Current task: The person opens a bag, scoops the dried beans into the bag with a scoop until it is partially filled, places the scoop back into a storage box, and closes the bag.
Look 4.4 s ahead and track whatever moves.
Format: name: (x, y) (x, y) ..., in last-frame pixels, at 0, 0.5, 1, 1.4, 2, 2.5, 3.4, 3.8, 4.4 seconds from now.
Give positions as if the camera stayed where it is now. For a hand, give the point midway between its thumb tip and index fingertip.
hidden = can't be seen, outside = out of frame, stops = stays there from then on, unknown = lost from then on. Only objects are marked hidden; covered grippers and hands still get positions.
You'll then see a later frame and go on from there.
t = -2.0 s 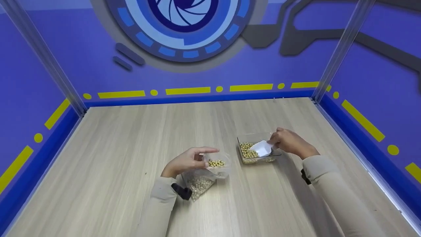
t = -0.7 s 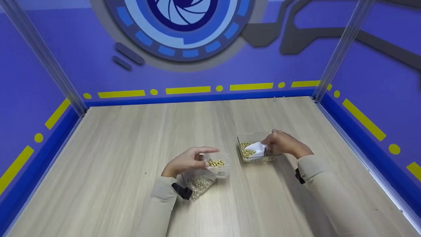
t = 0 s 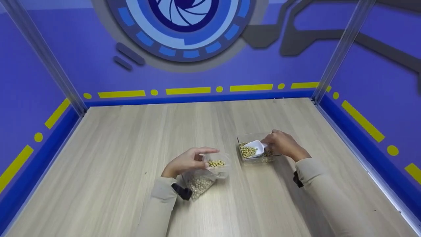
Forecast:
white plastic scoop: (255, 149) (255, 148) (257, 148) (257, 148) (258, 147) (260, 145) (246, 143) (238, 149) (233, 152)
right hand: (267, 147) (269, 146) (269, 146) (269, 145) (269, 145) (271, 144) (257, 142) (249, 146) (245, 148)

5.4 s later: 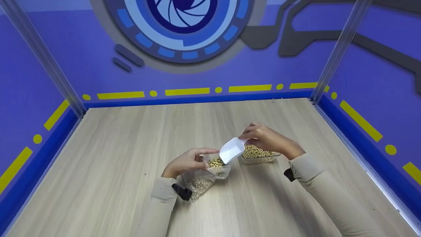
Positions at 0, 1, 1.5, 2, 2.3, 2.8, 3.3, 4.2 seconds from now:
white plastic scoop: (233, 149) (257, 143) (258, 147) stops
left hand: (216, 162) (212, 157) (210, 157) (210, 157) (209, 157) (209, 157) (209, 157) (206, 152)
right hand: (245, 143) (269, 143) (269, 146) (268, 148) (267, 146) (251, 150) (235, 173) (232, 164)

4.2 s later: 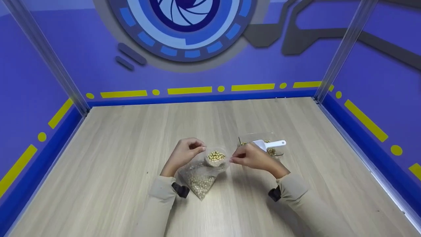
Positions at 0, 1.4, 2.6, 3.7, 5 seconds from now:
clear zip bag of dried beans: (205, 172) (218, 160) stops
right hand: (234, 164) (239, 145) (239, 145) (236, 147) (231, 147)

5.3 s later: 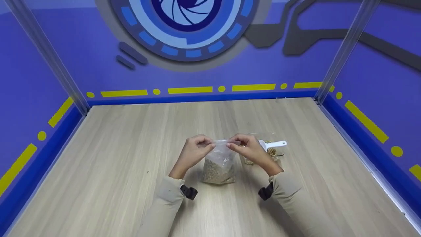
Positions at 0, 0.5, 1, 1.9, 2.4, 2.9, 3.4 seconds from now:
left hand: (218, 147) (218, 148) (213, 149) (210, 147) (205, 146) (203, 144) (203, 141)
right hand: (230, 147) (228, 149) (223, 149) (231, 146) (238, 144) (238, 140) (238, 135)

